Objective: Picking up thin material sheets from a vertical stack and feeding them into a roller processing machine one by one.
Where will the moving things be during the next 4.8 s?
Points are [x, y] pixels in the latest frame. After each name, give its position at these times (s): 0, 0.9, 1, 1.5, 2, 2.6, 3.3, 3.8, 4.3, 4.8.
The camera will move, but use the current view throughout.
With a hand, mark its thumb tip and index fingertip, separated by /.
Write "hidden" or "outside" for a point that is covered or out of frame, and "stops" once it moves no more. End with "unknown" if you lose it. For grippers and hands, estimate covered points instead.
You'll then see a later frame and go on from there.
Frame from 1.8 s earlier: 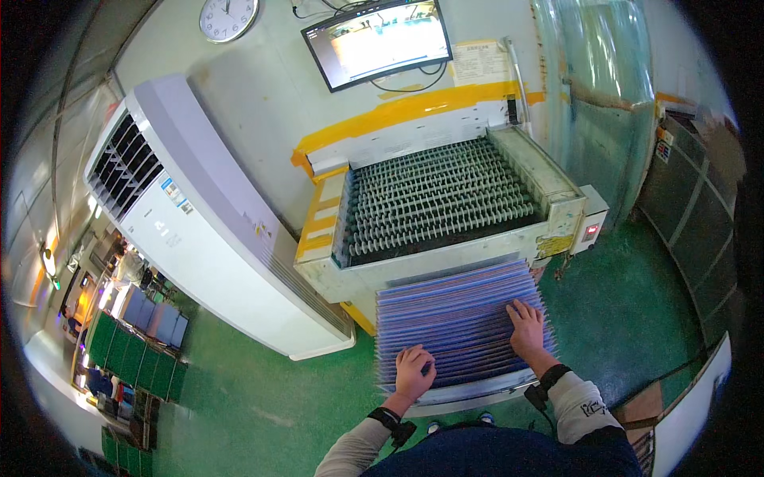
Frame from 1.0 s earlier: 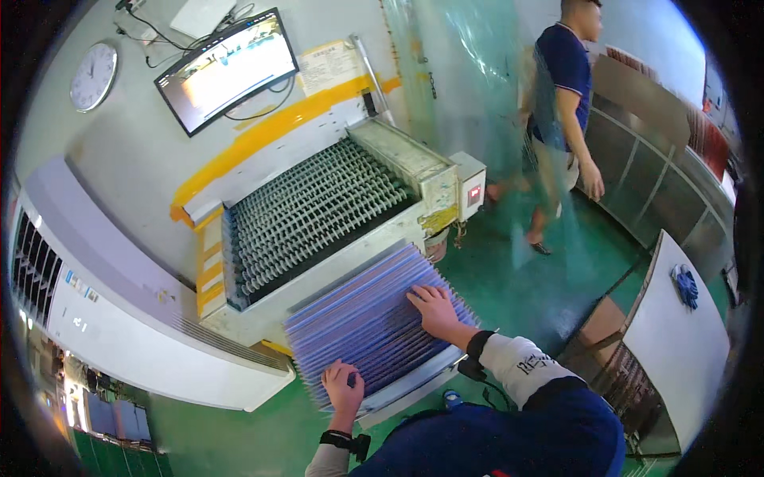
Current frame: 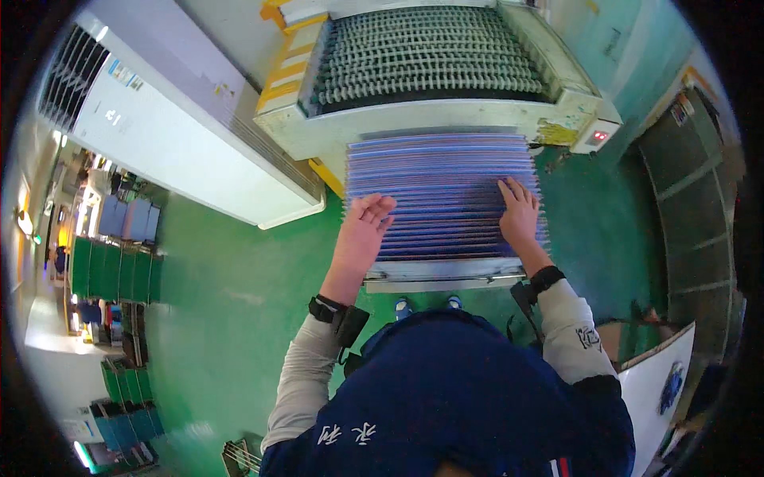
left hand: [357, 200]/[382, 201] [320, 242]/[335, 192] [328, 238]/[345, 187] [374, 226]/[377, 226] [366, 237]/[370, 241] [350, 246]/[355, 239] [310, 243]/[314, 238] [312, 229]/[316, 226] [307, 224]/[312, 222] [286, 236]/[290, 227]
right hand: [511, 209]/[503, 183] [518, 210]/[507, 183] [516, 213]/[504, 186] [512, 208]/[502, 183] [508, 210]/[500, 183] [511, 209]/[501, 182] [517, 210]/[505, 183] [533, 211]/[524, 188] [530, 232]/[520, 231] [469, 267]/[465, 266]

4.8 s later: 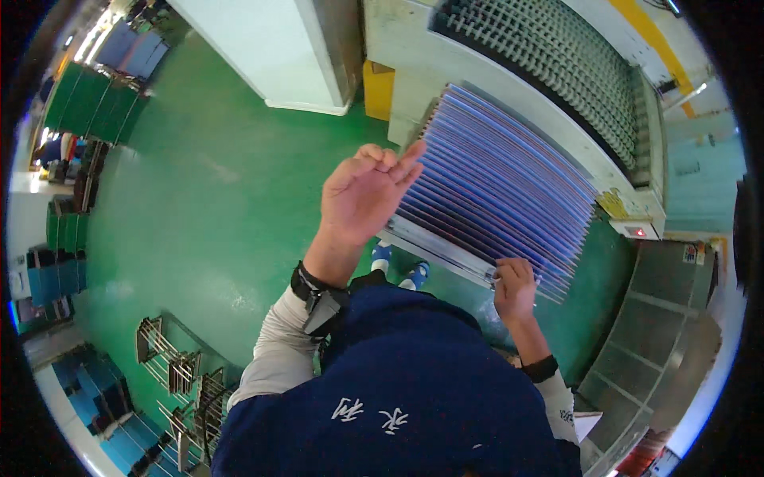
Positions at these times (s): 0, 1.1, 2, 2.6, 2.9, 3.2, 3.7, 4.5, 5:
pale blue copper-edged sheet: [460, 254] [438, 245] [515, 240] [613, 143] [593, 87] [575, 63] [571, 34] stops
pale blue copper-edged sheet: hidden hidden hidden hidden hidden hidden hidden [467, 243] [444, 245]
left hand: [361, 158]/[378, 153] [335, 155]/[345, 152] [292, 131]/[307, 108] [330, 119]/[364, 89] [311, 169]/[332, 130] [286, 207]/[301, 167] [294, 188]/[343, 140] [360, 155]/[364, 60] [291, 180]/[293, 183]
right hand: [501, 279]/[499, 277] [476, 263]/[479, 260] [602, 301]/[605, 293] [660, 235]/[653, 224] [612, 149]/[609, 145] [589, 112]/[587, 115] [587, 87]/[577, 90] [523, 228]/[514, 229] [495, 264]/[495, 256]

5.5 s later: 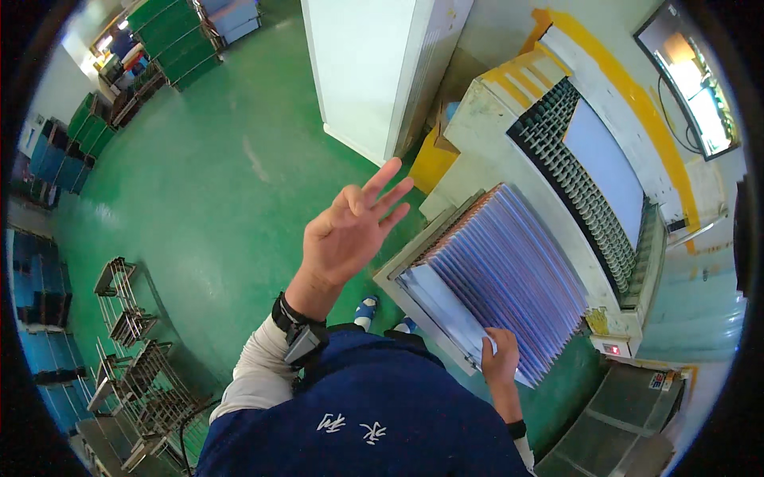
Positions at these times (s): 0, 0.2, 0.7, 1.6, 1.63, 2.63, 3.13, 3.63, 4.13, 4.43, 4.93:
pale blue copper-edged sheet: [451, 312] [451, 312] [452, 312] [463, 325] [464, 324] [618, 272] [595, 243] [597, 222] [600, 219] [604, 219] [609, 217]
left hand: [354, 215]/[356, 217] [349, 209]/[350, 216] [357, 209]/[360, 214] [355, 215]/[356, 220] [360, 217]/[359, 223] [385, 202]/[393, 199] [392, 219]/[401, 215] [389, 222]/[392, 220] [399, 220]/[407, 216] stops
right hand: [487, 340]/[490, 332] [486, 341]/[490, 332] [473, 339]/[482, 328] [464, 326]/[468, 329] [464, 326]/[468, 330] [631, 356]/[629, 345] [586, 293]/[584, 292] [575, 266]/[572, 263] [572, 261]/[569, 265] [576, 258]/[572, 263] [579, 255]/[575, 262]

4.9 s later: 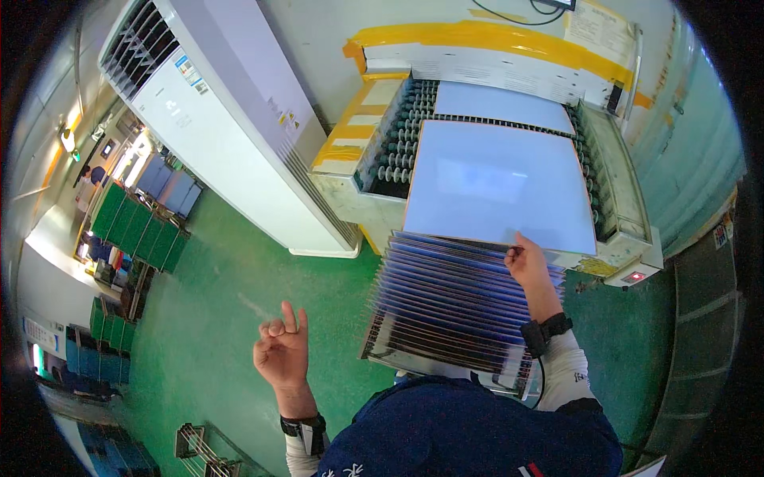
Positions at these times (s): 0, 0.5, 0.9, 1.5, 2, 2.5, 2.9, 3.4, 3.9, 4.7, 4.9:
pale blue copper-edged sheet: [501, 181] [494, 185] [466, 170] stops
pale blue copper-edged sheet: hidden hidden hidden [421, 361] [415, 364] [417, 361] [424, 357] [431, 353] [431, 352] [436, 353] [439, 359]
left hand: [267, 340]/[265, 337] [271, 337]/[271, 341] [274, 337]/[272, 336] [281, 334]/[282, 331] [274, 332]/[275, 329] [248, 323]/[266, 311] [248, 342]/[253, 305] [229, 352]/[233, 307] [241, 347]/[247, 301] [245, 349]/[252, 356] [248, 347]/[254, 356]
right hand: [518, 231]/[519, 240] [521, 227]/[520, 235] [511, 236]/[502, 244] [445, 371]/[444, 356] [446, 378]/[443, 360] [451, 378]/[450, 358] [460, 370]/[467, 355] [463, 361]/[473, 354] [462, 359]/[475, 351] [460, 358]/[473, 353] [454, 360]/[469, 357]

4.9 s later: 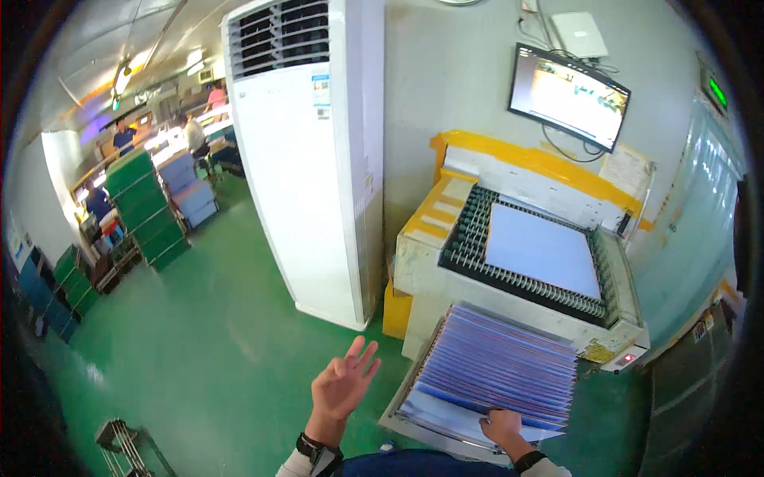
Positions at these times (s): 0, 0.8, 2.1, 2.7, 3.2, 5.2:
pale blue copper-edged sheet: [466, 421] [463, 419] [466, 420] [464, 418] [464, 419] [538, 293]
left hand: [336, 369]/[340, 379] [339, 365]/[340, 371] [365, 367]/[367, 373] [370, 368]/[373, 374] [349, 381]/[355, 381] [346, 387]/[351, 389]
right hand: [482, 421]/[492, 420] [480, 421]/[489, 420] [477, 424]/[487, 424] [476, 424]/[481, 424] [478, 426]/[479, 424] [556, 329]/[554, 324]

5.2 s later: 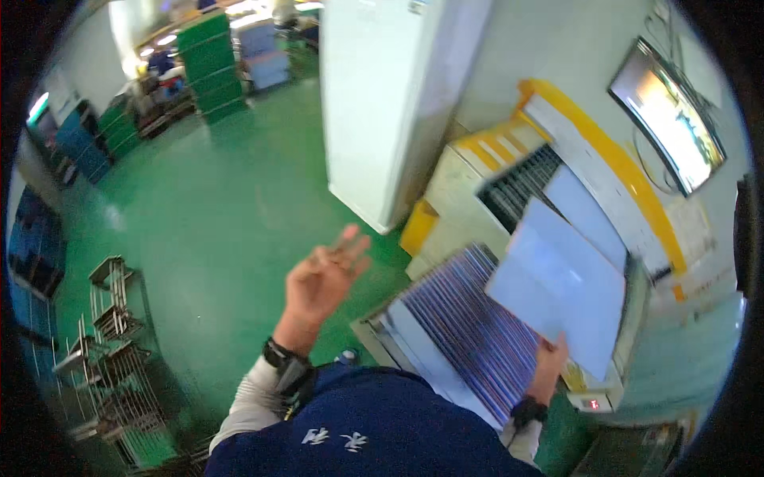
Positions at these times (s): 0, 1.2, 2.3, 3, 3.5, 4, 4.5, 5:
pale blue copper-edged sheet: [561, 286] [568, 282] [564, 270] [563, 273] [569, 273] [569, 270] [568, 261] [575, 267]
left hand: [326, 262]/[330, 267] [344, 267]/[347, 270] [341, 292]/[342, 296] [357, 296]/[361, 298] [357, 294]/[360, 297] [351, 290]/[353, 292] [331, 282]/[330, 287] [333, 282]/[335, 283]
right hand: [556, 333]/[558, 327] [543, 320]/[536, 317] [544, 308]/[538, 306] [551, 300]/[543, 297] stops

